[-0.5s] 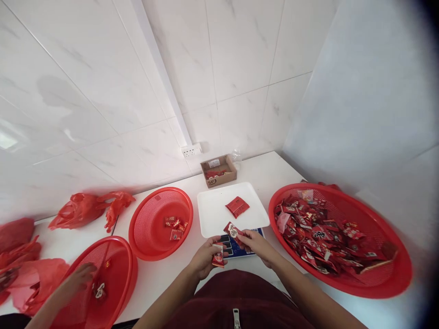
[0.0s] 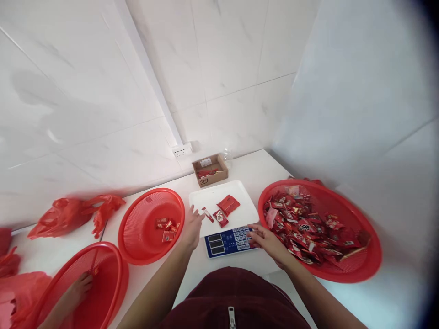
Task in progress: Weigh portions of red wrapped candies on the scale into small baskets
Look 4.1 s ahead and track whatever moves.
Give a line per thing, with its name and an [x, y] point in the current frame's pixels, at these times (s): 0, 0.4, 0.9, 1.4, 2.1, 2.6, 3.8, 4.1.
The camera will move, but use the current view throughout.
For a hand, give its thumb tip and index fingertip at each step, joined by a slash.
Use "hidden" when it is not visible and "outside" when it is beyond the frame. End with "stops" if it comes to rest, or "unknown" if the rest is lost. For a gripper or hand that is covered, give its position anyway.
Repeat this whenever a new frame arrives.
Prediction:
red candy with pale lettering: hidden hidden hidden hidden hidden [314, 222] [241, 257] [233, 253]
left hand: [203, 214]/[195, 205] [210, 242]/[208, 237] [219, 245]/[217, 242] [220, 245]/[217, 242] [221, 247]/[217, 244] [226, 244]/[224, 241] [228, 240]/[227, 240] [230, 250]/[226, 246]
right hand: [248, 232]/[245, 226] [302, 224]/[303, 218] [300, 221]/[297, 221] [302, 217]/[306, 206] [310, 218]/[305, 212] [314, 210]/[313, 205] [233, 239]/[232, 240] [228, 238]/[227, 237]

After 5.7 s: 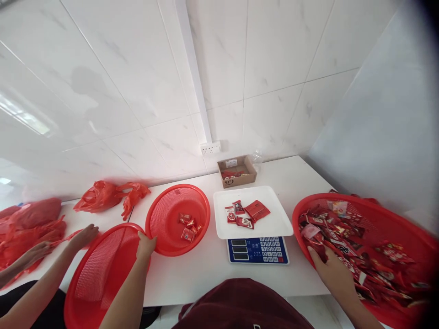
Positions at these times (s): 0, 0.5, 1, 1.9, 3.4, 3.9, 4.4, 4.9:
small red plastic basket: hidden [182, 231] [180, 248] [137, 284] [133, 277] stops
small red plastic basket: hidden [103, 272] [109, 251] [182, 208] [186, 210] stops
red candy with round white label: [245, 222] [245, 222] [245, 222] [245, 222] [243, 217] [242, 216] [232, 209] [222, 208]
small dark red candy: [238, 207] [238, 207] [238, 207] [238, 207] hidden hidden [234, 219] [235, 224]

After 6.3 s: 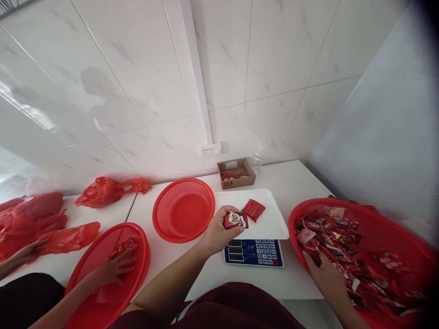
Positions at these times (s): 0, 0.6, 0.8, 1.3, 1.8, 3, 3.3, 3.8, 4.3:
flat square red packet: [254, 209] [254, 209] [254, 209] [254, 209] [259, 207] [189, 208] stops
red candy with round white label: [235, 219] [216, 206] [200, 202] [185, 197] stops
left hand: [246, 230]/[237, 214] [221, 211]/[218, 203] [204, 204]/[203, 198] [249, 235]/[242, 212] [260, 219]/[259, 207] [190, 240]/[191, 230] [201, 236]/[202, 228] [223, 238]/[224, 228] [249, 242]/[249, 232]
right hand: [305, 251]/[311, 251] [305, 251]/[310, 250] [305, 251]/[310, 249] [305, 251]/[310, 249] [307, 251]/[304, 248] [311, 249]/[314, 249] [328, 242]/[329, 237] [338, 248]/[335, 242] [397, 245]/[384, 246]

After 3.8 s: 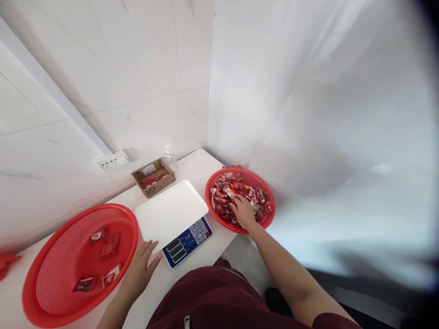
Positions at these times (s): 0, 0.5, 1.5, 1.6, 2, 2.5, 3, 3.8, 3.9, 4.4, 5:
red and yellow candy packet: hidden [239, 198] [167, 218] stops
small red candy with cream label: hidden [250, 189] [183, 205] stops
pair of small red candies: hidden hidden hidden hidden hidden hidden [239, 203] [180, 226] stops
left hand: [158, 254]/[158, 243] [179, 242]/[178, 232] [164, 251]/[165, 247] [163, 253]/[164, 249] [166, 250]/[167, 247] [167, 252]/[169, 251] [168, 253]/[169, 252] [158, 263]/[160, 260] [158, 262]/[160, 259] [167, 254]/[169, 252] [165, 258]/[167, 255]
right hand: [232, 203]/[231, 200] [246, 187]/[244, 190] [223, 210]/[220, 199] [228, 208]/[223, 201] [234, 197]/[230, 197] [226, 210]/[224, 198] [237, 195]/[234, 191] [188, 198]/[188, 196] [192, 200]/[192, 197] [229, 217]/[228, 207] [228, 199]/[233, 193]

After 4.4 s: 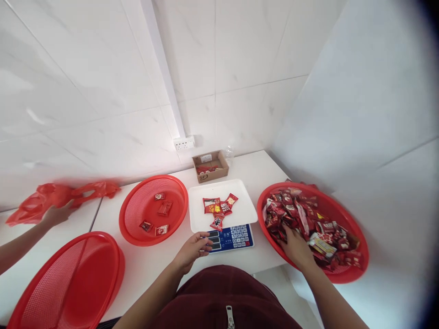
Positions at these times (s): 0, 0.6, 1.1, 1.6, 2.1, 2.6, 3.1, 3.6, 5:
small red plastic basket: [69, 284] [69, 284] [69, 284] [69, 284] [53, 284] [78, 222] [142, 198] [149, 205] [153, 207]
small red plastic basket: [154, 210] [154, 210] [154, 210] [154, 210] [151, 228] [129, 277] [90, 289] [101, 257] [101, 257]
small red wrapped candy: hidden [300, 221] [236, 211] stops
left hand: [210, 238]/[210, 236] [208, 240]/[208, 238] [196, 242]/[198, 239] [140, 237]/[120, 231] [121, 236]/[106, 223] [107, 241]/[117, 223] [122, 231]/[137, 221] [170, 236]/[168, 226] [165, 247]/[169, 235]
right hand: [281, 236]/[283, 224] [290, 217]/[297, 212] [243, 207]/[245, 200] [261, 236]/[270, 222] [263, 235]/[272, 222] [264, 235]/[271, 223] [265, 236]/[270, 224] [218, 227]/[222, 212] [213, 197]/[221, 188]

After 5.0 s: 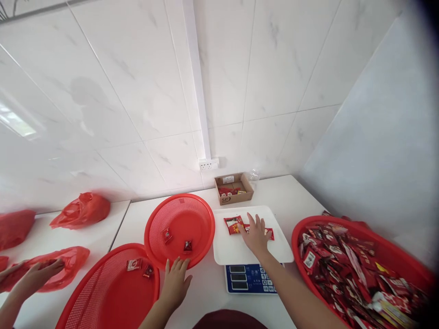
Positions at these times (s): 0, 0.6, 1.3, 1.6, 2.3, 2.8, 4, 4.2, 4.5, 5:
red and yellow candy packet: [234, 225] [234, 225] [178, 216] stops
yellow and white snack packet: [394, 311] [394, 311] [394, 311] [394, 311] [386, 281] [381, 261] [253, 276] [259, 278] [265, 277] [270, 270]
left hand: [187, 274]/[190, 260] [181, 267]/[183, 258] [179, 264]/[180, 255] [178, 260]/[179, 252] [199, 252]/[196, 237] [247, 273]/[244, 255] [257, 277]/[256, 265] [263, 282]/[259, 268] [266, 284]/[263, 274] [259, 270]/[259, 286]
right hand: [240, 223]/[247, 214] [240, 228]/[238, 223] [219, 225]/[220, 213] [333, 278]/[343, 267] unknown

